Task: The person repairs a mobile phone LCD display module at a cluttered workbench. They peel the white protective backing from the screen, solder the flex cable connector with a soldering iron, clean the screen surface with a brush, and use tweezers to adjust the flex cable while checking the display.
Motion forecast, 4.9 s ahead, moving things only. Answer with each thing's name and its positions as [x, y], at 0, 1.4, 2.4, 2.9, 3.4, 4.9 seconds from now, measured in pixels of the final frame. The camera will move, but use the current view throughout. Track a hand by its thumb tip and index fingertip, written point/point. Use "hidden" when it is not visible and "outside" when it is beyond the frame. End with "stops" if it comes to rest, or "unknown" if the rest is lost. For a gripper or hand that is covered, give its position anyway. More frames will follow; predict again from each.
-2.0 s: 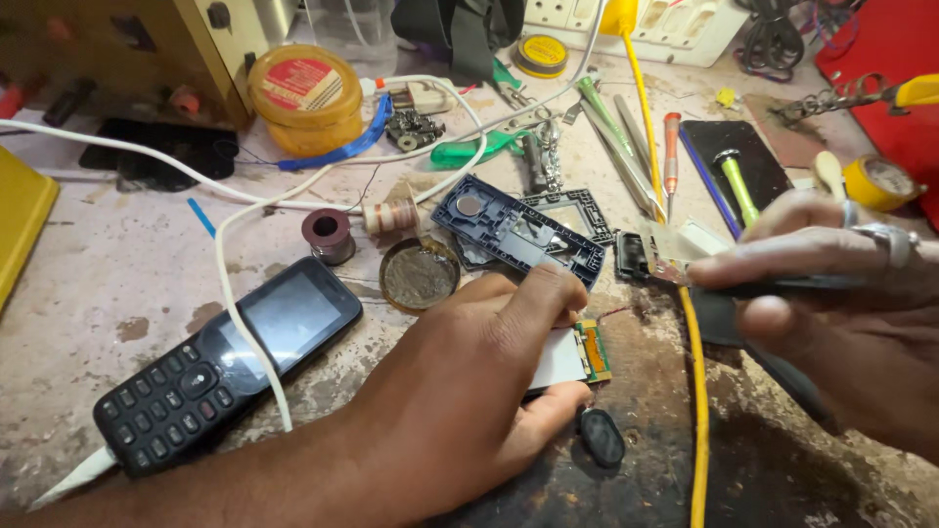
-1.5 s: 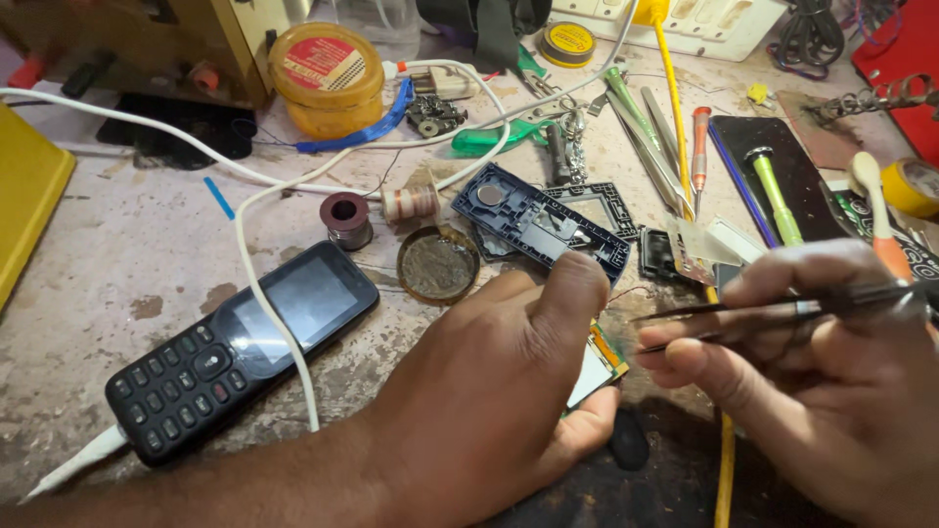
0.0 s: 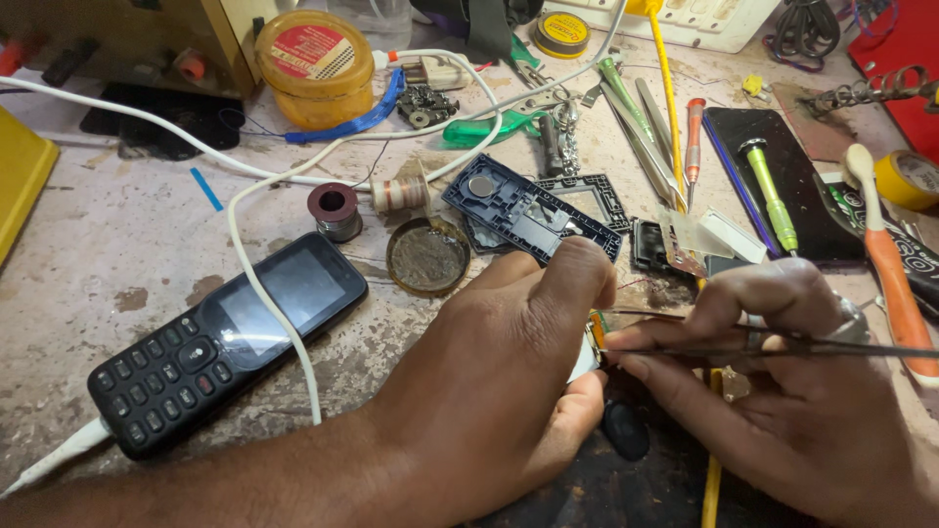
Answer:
black tweezers: [778, 343] [793, 334] [806, 335] [810, 336] [807, 335] [814, 344]
white screen backing sheet: [582, 356] [574, 334] [580, 335] [579, 337] [587, 339] [590, 340]
left hand: [587, 379]/[595, 294] [596, 371]/[581, 296] [606, 376]/[590, 299] [602, 379]/[586, 302] [602, 376]/[595, 301] [611, 382]/[598, 302]
right hand: [661, 387]/[667, 332] [658, 372]/[695, 319] [663, 373]/[709, 315] [660, 375]/[704, 320] [668, 374]/[710, 320] [669, 375]/[710, 326]

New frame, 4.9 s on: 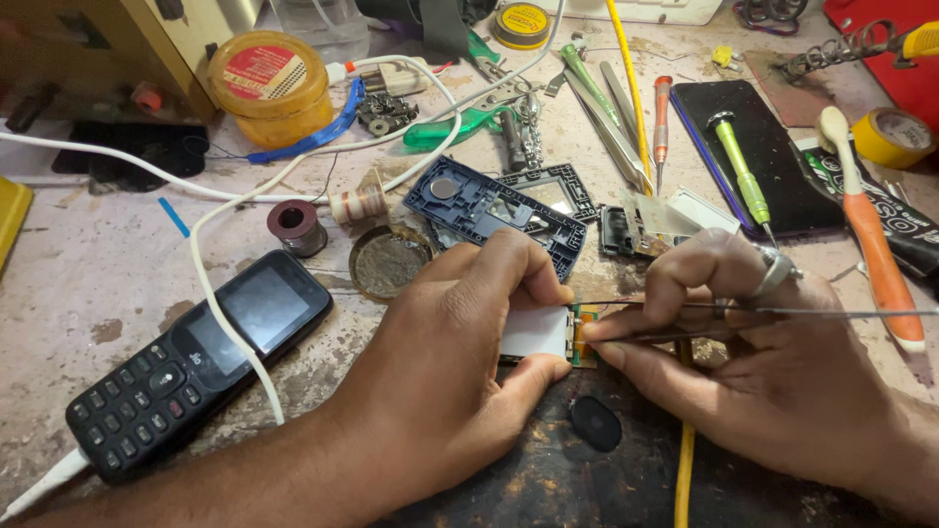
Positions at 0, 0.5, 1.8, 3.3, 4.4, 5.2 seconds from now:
right hand: [626, 358]/[658, 307] [628, 358]/[661, 302] [627, 362]/[662, 312] [628, 364]/[666, 311] [624, 361]/[664, 307] [650, 366]/[621, 327]

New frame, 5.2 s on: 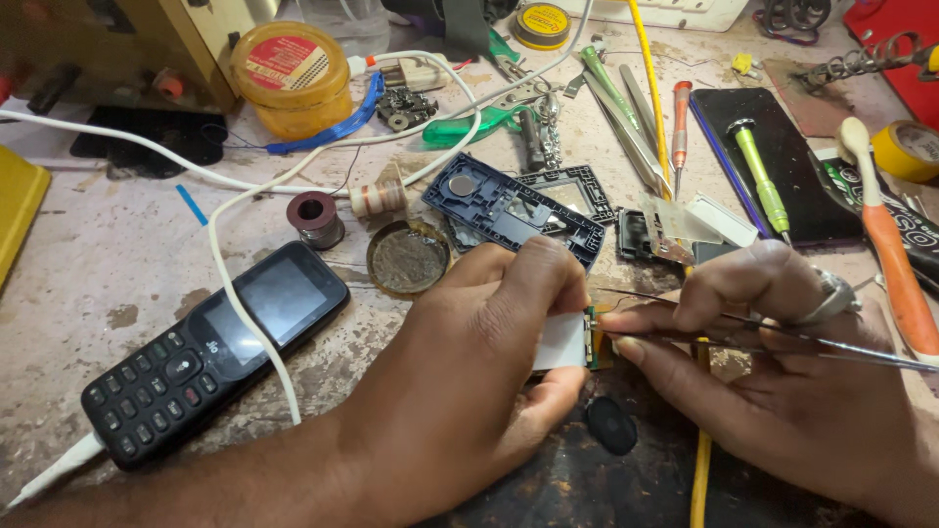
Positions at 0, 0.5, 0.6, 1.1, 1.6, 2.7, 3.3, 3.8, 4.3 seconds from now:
green phone circuit board with LCD: [565, 340] [572, 346] [573, 346] [567, 337] [565, 343] [595, 351] [596, 355] [603, 360] [596, 354]
black tweezers: [770, 336] [779, 338] [780, 339] [805, 297] [896, 256] [695, 355] [685, 357] [684, 356] [685, 340]
white screen backing sheet: [560, 340] [568, 346] [568, 346] [558, 337] [561, 342] [605, 351] [606, 364] [614, 370] [605, 346]
left hand: [576, 375]/[570, 299] [580, 382]/[577, 302] [581, 382]/[574, 300] [583, 379]/[559, 289] [556, 388]/[539, 263] [606, 408]/[598, 311] [607, 414]/[610, 312] [613, 414]/[626, 310] [617, 406]/[596, 323]
right hand: [661, 374]/[633, 334] [643, 392]/[624, 350] [652, 369]/[644, 327] [676, 336]/[725, 270] [782, 267]/[735, 277] [662, 405]/[650, 334] [661, 405]/[653, 353] [660, 399]/[651, 351] [652, 399]/[654, 351]

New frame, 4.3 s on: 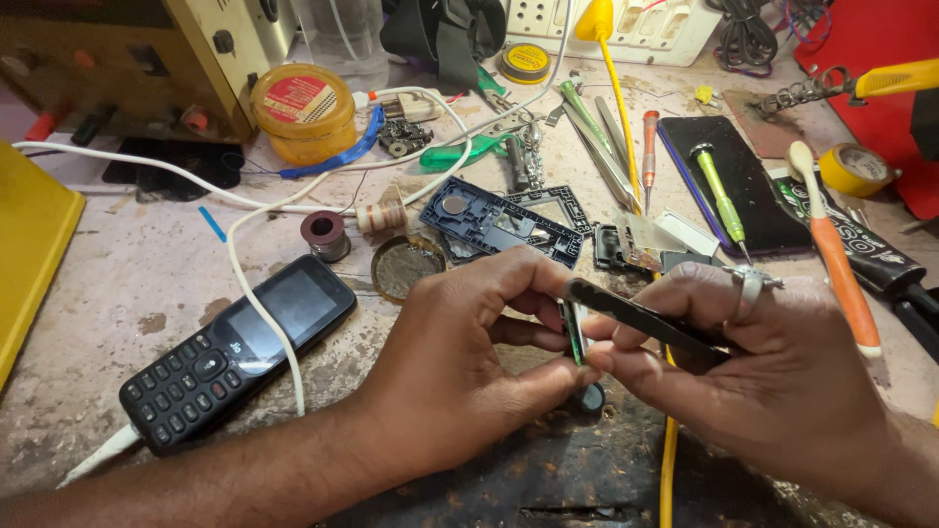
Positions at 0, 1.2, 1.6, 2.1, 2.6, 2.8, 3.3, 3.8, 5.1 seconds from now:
green phone circuit board with LCD: [574, 331] [571, 314] [563, 287] [562, 272] [555, 273] [550, 265] [535, 258] [526, 261] [535, 247]
black tweezers: [646, 320] [655, 288] [701, 235] [676, 236] [659, 237] [649, 239] [638, 257] [633, 245] [605, 257]
white screen backing sheet: [582, 329] [596, 317] [620, 290] [615, 285] [604, 292] [600, 293] [590, 307] stops
left hand: [588, 365]/[571, 302] [575, 356]/[580, 282] [565, 323]/[564, 253] [562, 311]/[547, 225] [559, 314]/[546, 235] [548, 304]/[536, 234] [500, 252]/[510, 232] [497, 256]/[501, 234] [472, 227]/[507, 221]
right hand: [621, 369]/[622, 331] [636, 344]/[643, 288] [670, 307]/[676, 283] [657, 298]/[651, 262] [654, 307]/[639, 244] [643, 307]/[630, 240] [635, 309]/[621, 262] [667, 276]/[612, 263] [616, 293]/[590, 274]

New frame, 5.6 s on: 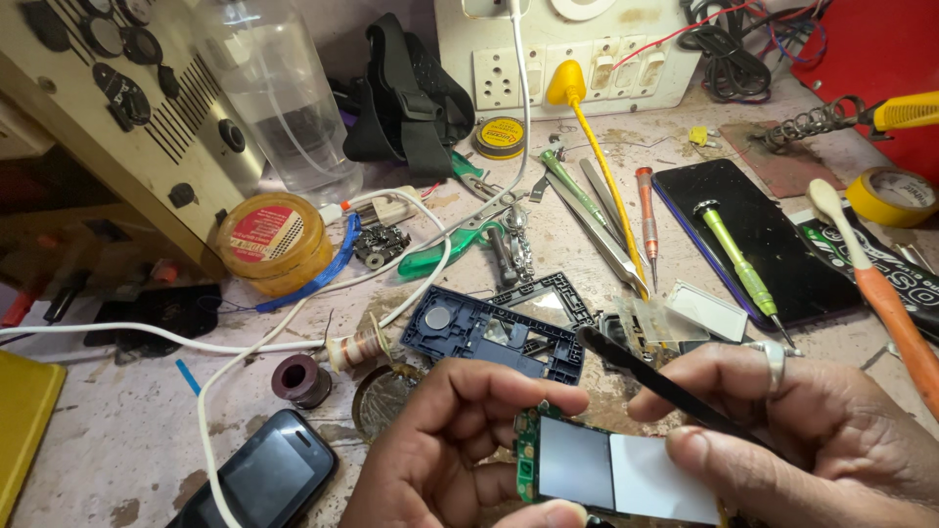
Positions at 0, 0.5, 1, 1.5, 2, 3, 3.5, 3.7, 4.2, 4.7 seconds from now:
green phone circuit board with LCD: [575, 463] [592, 478] outside [604, 519] [563, 466] [604, 490] [610, 471] [587, 515] [593, 506] [593, 500]
black tweezers: [668, 389] [781, 338] [686, 363] [825, 249] [817, 387] [882, 322] [729, 376] [707, 442] [703, 404] outside
white screen backing sheet: [660, 478] [683, 510] outside outside [663, 489] [595, 490] [611, 496] [583, 527] outside outside
left hand: [560, 512]/[530, 405] [581, 527]/[561, 411] outside/[591, 467] outside/[566, 444] [550, 522]/[524, 400] outside/[555, 407] outside/[583, 419] outside/[627, 479] outside/[628, 478] [604, 511]/[630, 448]
right hand: [688, 449]/[670, 407] [726, 391]/[736, 361] outside/[685, 438] [757, 323]/[772, 332] [743, 472]/[747, 420] [785, 376]/[732, 359] [696, 479]/[655, 409] outside/[654, 437] [683, 487]/[651, 426] outside

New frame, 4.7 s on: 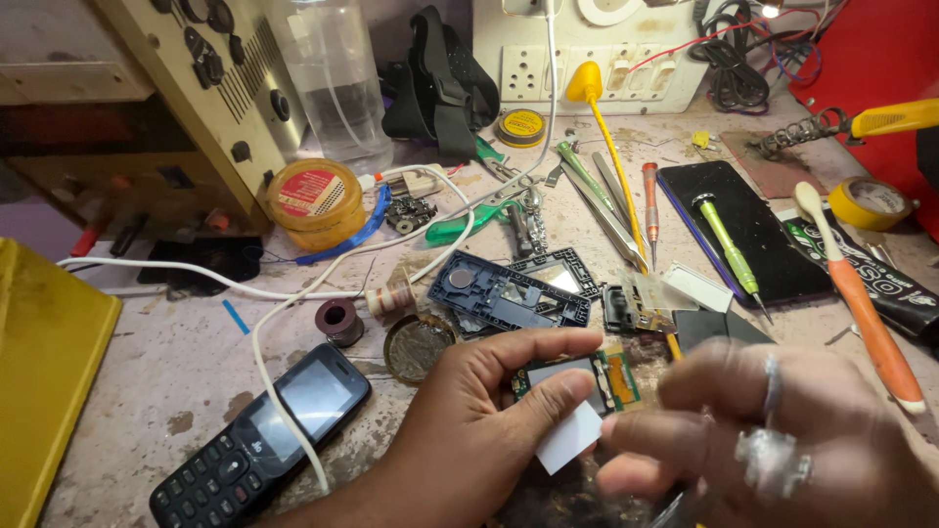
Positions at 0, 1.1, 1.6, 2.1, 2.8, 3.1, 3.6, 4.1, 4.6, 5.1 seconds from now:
green phone circuit board with LCD: [578, 381] [590, 391] [597, 379] [600, 372] [604, 374] stops
black tweezers: [669, 510] [626, 511] [623, 509] [652, 512] [649, 508] [652, 508] [646, 510] [646, 510] [641, 508] [636, 502]
white screen backing sheet: [568, 433] [595, 393] [599, 385] stops
left hand: [586, 383]/[607, 350] [550, 346]/[608, 340] [563, 399]/[614, 330] [576, 394]/[609, 328] [584, 400]/[612, 323] [588, 402]/[607, 322] [581, 404]/[601, 325] [582, 401]/[615, 328] [582, 399]/[617, 338] [582, 400]/[619, 337]
right hand: [652, 485]/[626, 433] [678, 453]/[633, 408] [698, 478]/[629, 404] [659, 476]/[633, 407] [666, 451]/[635, 405] [692, 460]/[637, 410] [695, 460]/[638, 413] [696, 459]/[634, 408] [696, 466]/[631, 407] [662, 467]/[625, 404]

